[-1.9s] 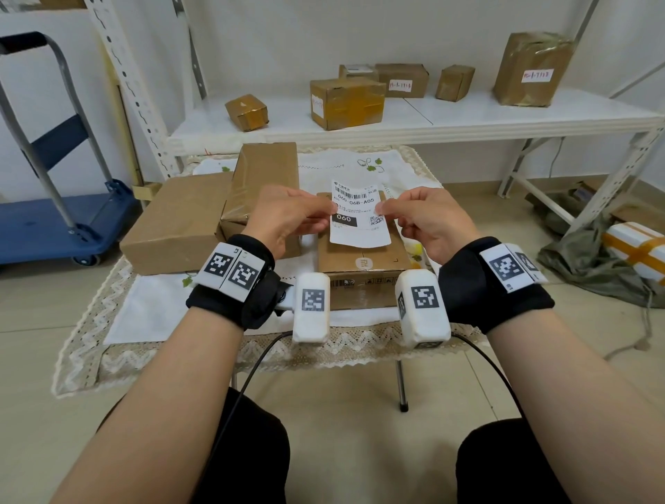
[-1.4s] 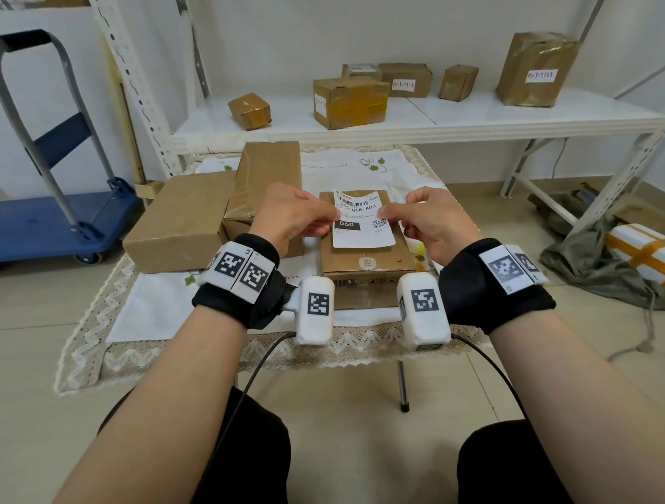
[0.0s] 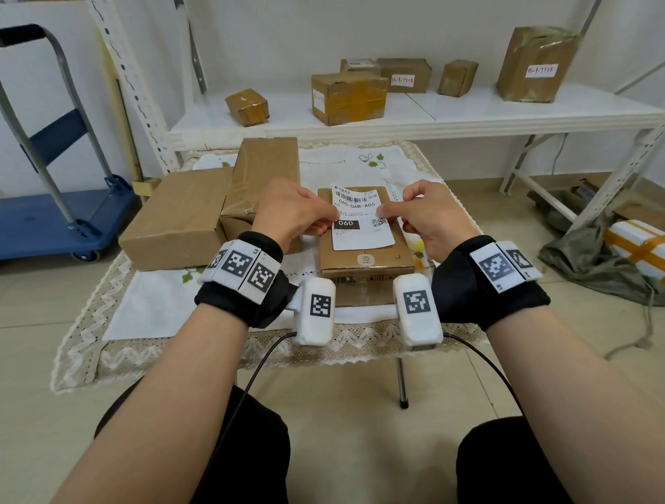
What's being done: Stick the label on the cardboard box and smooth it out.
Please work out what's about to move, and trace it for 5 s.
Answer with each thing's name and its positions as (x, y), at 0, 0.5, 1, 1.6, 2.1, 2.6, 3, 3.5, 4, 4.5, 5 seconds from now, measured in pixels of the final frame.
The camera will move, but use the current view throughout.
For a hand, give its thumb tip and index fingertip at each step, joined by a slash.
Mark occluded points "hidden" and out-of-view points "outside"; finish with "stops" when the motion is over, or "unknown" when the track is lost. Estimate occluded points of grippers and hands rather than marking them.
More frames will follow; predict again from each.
white shipping label: (359, 219) (359, 220) (360, 221) (359, 222) (359, 221) (361, 220) (376, 184) (370, 181) (378, 220) (391, 224) (388, 222)
small cardboard box with logo: (364, 255) (364, 255) (364, 255) (364, 255) (364, 255) (364, 247) (373, 202) (366, 198) (368, 232) stops
left hand: (336, 218)/(331, 218) (335, 219)/(329, 220) (340, 218)/(331, 208) (344, 221)/(343, 201) (340, 248)/(342, 247) (349, 233)/(324, 228) (340, 180)/(328, 180) (338, 164)/(343, 186) (359, 184)/(358, 206) (365, 193)/(364, 211) (367, 187)/(363, 207)
right hand: (376, 213)/(406, 198) (374, 215)/(402, 200) (371, 212)/(373, 205) (370, 216)/(362, 197) (375, 247)/(370, 231) (378, 213)/(383, 221) (398, 183)/(399, 183) (394, 181)/(401, 169) (363, 186)/(399, 121) (399, 160)/(442, 108) (386, 168)/(421, 111)

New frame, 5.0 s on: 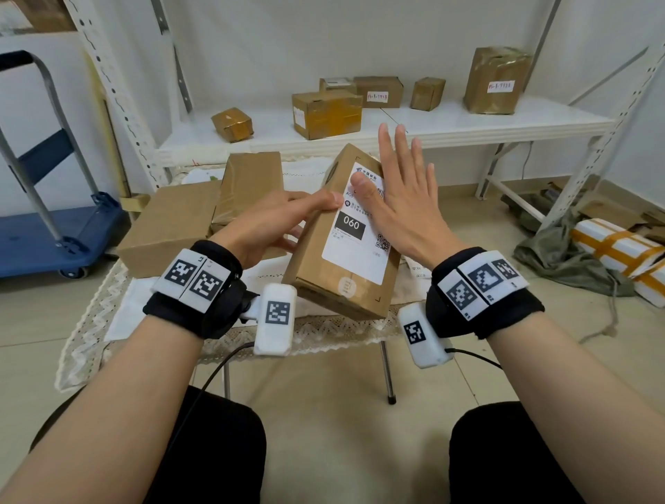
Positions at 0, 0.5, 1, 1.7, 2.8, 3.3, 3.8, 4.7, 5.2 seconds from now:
white shipping label: (359, 223) (362, 230) (370, 234) (377, 244) (320, 164) (327, 168) (331, 169) (352, 165) (359, 172)
small cardboard box with logo: (347, 233) (348, 238) (353, 243) (357, 254) (312, 182) (314, 184) (319, 188) (352, 190) (360, 193)
left hand: (339, 194)/(338, 211) (343, 194)/(338, 215) (350, 197)/(345, 212) (360, 201)/(353, 218) (296, 150)/(298, 165) (310, 154)/(298, 170) (328, 164)/(311, 174) (382, 191)/(352, 135) (379, 192)/(347, 135)
right hand: (355, 177)/(383, 129) (355, 166)/(382, 118) (367, 158)/(388, 115) (370, 141)/(391, 97) (337, 200)/(353, 149) (327, 199)/(345, 147) (316, 186)/(340, 132) (350, 168)/(356, 179) (359, 168)/(367, 179)

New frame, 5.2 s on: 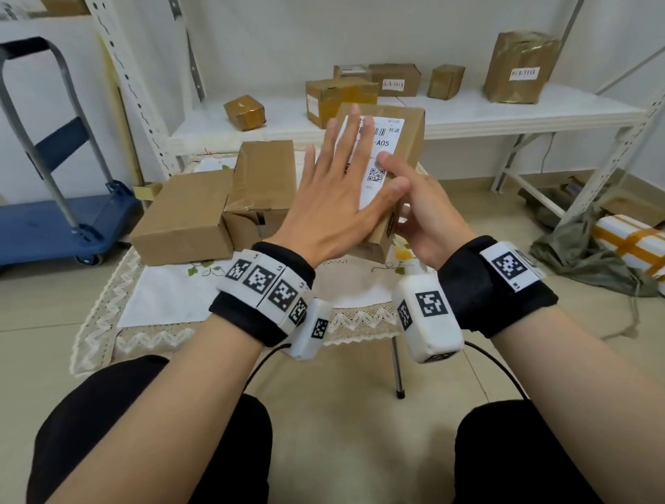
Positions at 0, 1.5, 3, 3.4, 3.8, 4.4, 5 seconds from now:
white shipping label: (376, 159) (363, 191) (338, 175) (350, 157) (351, 137) (355, 168) (346, 151)
small cardboard box with logo: (376, 182) (366, 199) (336, 192) (341, 175) (347, 157) (340, 183) (348, 173)
left hand: (398, 181)/(365, 120) (344, 134)/(287, 116) (313, 149)/(277, 122) (294, 132)/(241, 117) (335, 154)/(289, 148) (338, 166)/(280, 131) (310, 146)/(301, 151)
right hand: (377, 155)/(384, 168) (382, 177)/(373, 184) (385, 175)/(380, 174) (401, 167)/(404, 163) (386, 168)/(398, 169) (387, 163)/(422, 143) (387, 181)/(374, 186)

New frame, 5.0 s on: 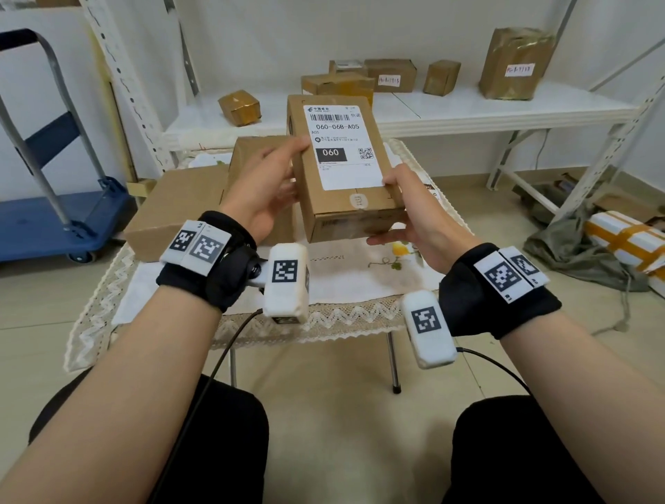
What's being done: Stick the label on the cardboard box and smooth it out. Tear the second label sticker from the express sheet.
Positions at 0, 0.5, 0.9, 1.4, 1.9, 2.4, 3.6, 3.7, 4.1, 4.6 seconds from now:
white shipping label: (342, 147) (343, 140) (335, 137) (367, 126) (352, 146) (346, 149) (350, 156) stops
small cardboard box with logo: (344, 168) (347, 161) (344, 154) (365, 149) (354, 170) stops
long taped cardboard box: (250, 162) (250, 162) (250, 162) (250, 162) (250, 162) (250, 162) (250, 162) (250, 162) (246, 181) (258, 184)
left hand: (306, 141)/(297, 147) (357, 151)/(295, 116) (353, 158)/(308, 119) (330, 152)/(301, 140) (326, 173)/(320, 171) (325, 157)/(336, 165) (319, 161)/(331, 168) (289, 152)/(302, 156) (245, 152)/(243, 153) (247, 159)/(246, 162)
right hand: (384, 176)/(370, 181) (372, 173)/(380, 180) (366, 177)/(392, 164) (394, 156)/(396, 170) (379, 167)/(378, 178) (367, 163)/(363, 173) (353, 180)/(348, 186) (341, 183)/(337, 188) (298, 193)/(298, 202) (302, 182)/(306, 195)

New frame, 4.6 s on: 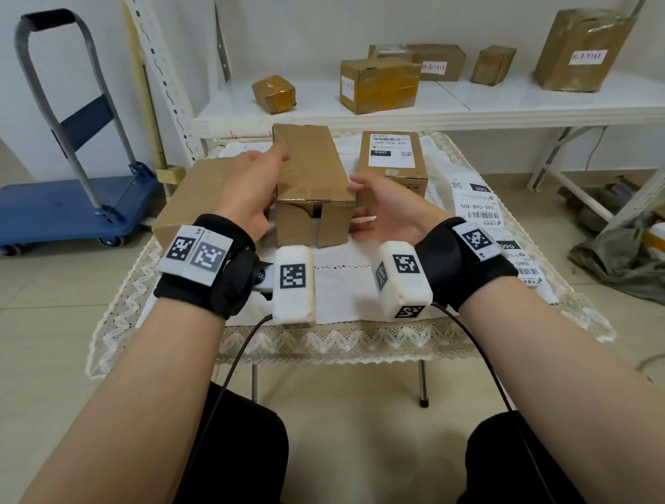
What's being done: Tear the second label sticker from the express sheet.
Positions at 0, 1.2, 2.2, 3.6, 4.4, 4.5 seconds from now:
long taped cardboard box: (312, 185) (354, 207) stops
strip of shipping labels: (484, 217) (484, 217) (484, 217) (556, 243) (550, 253) (552, 253)
left hand: (288, 151)/(286, 154) (340, 202)/(318, 177) (458, 194)/(464, 192) (465, 270)/(495, 247) (470, 236)/(479, 200) (473, 234)/(480, 200)
right hand: (346, 179)/(350, 194) (382, 218)/(389, 230) (502, 189)/(494, 195) (509, 221)/(500, 222) (483, 213)/(473, 212) (479, 216)/(471, 212)

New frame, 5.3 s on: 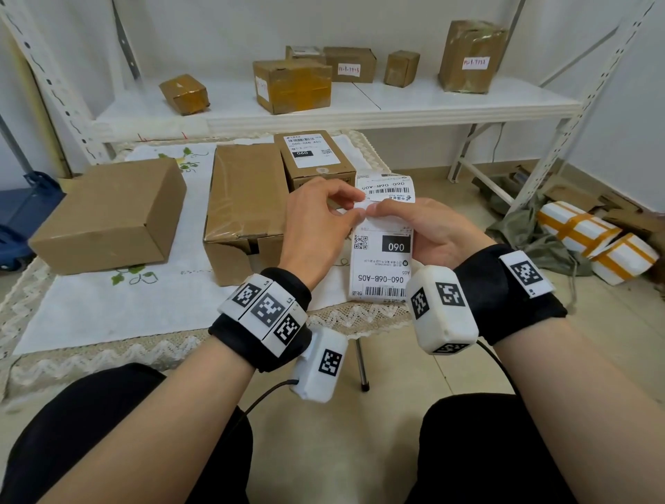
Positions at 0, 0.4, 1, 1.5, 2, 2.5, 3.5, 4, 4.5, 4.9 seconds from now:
strip of shipping labels: (381, 237) (381, 235) (383, 240) (388, 227) (373, 225) (373, 206) (384, 189) stops
left hand: (366, 207)/(364, 194) (365, 207)/(360, 203) (367, 211)/(366, 209) (371, 214)/(370, 211) (374, 182)/(354, 184) (370, 180)/(348, 173) (372, 200)/(354, 187) (352, 198)/(352, 190) (352, 194)/(344, 177) (346, 198)/(341, 148)
right hand: (368, 215)/(364, 206) (365, 202)/(363, 207) (369, 202)/(369, 206) (379, 195)/(382, 198) (368, 195)/(366, 196) (366, 185)/(359, 182) (369, 197)/(365, 192) (375, 195)/(376, 188) (368, 207)/(366, 200) (372, 205)/(373, 192)

